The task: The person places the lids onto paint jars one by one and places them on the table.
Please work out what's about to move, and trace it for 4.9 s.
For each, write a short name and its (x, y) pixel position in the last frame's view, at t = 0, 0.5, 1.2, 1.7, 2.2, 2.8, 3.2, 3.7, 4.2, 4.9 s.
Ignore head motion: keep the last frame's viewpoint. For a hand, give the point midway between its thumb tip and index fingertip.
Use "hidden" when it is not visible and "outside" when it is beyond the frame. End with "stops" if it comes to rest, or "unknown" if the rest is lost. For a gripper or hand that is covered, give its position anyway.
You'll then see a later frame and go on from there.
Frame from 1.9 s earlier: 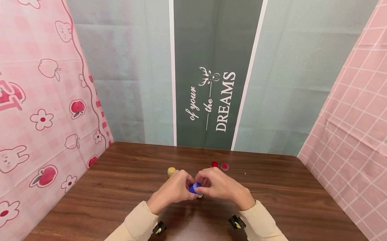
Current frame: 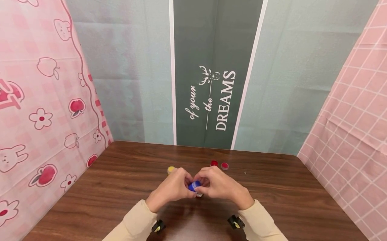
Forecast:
blue paint jar: (192, 187) (191, 187) (191, 187) (193, 188) (192, 187) (190, 177) (190, 176) (189, 178) stops
blue jar lid: (197, 185) (196, 185) (197, 185) (199, 186) (197, 185) (190, 174) (191, 172) (189, 175) stops
left hand: (200, 195) (199, 193) (199, 194) (201, 196) (200, 192) (193, 181) (192, 179) (190, 179) (212, 170) (219, 170)
right hand: (198, 190) (198, 189) (198, 191) (200, 191) (198, 189) (207, 178) (209, 177) (217, 171) (221, 169) (223, 168)

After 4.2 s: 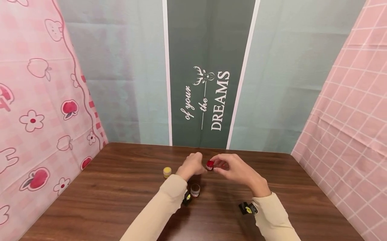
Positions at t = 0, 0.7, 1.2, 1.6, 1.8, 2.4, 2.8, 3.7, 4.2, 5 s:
red paint jar: (210, 165) (211, 165) (211, 164) (210, 164) (205, 165) (191, 174) (190, 179) stops
red jar lid: hidden hidden hidden (220, 164) (220, 164) (219, 163) (218, 166) (214, 169) (206, 171) (197, 178)
left hand: (208, 170) (215, 170) (216, 167) (215, 166) (210, 169) (198, 181) (196, 186) (196, 185) (198, 186) (200, 186)
right hand: (216, 169) (218, 168) (219, 167) (223, 167) (223, 169) (219, 166) (220, 170) (216, 173) (208, 176) (199, 182)

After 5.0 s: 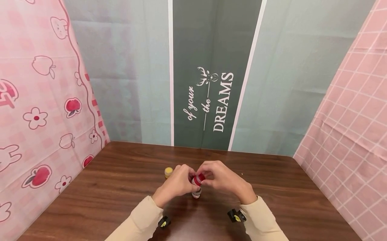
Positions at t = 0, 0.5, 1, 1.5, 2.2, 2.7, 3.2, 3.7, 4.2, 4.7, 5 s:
left hand: (203, 187) (203, 188) (203, 189) (202, 191) (201, 194) stops

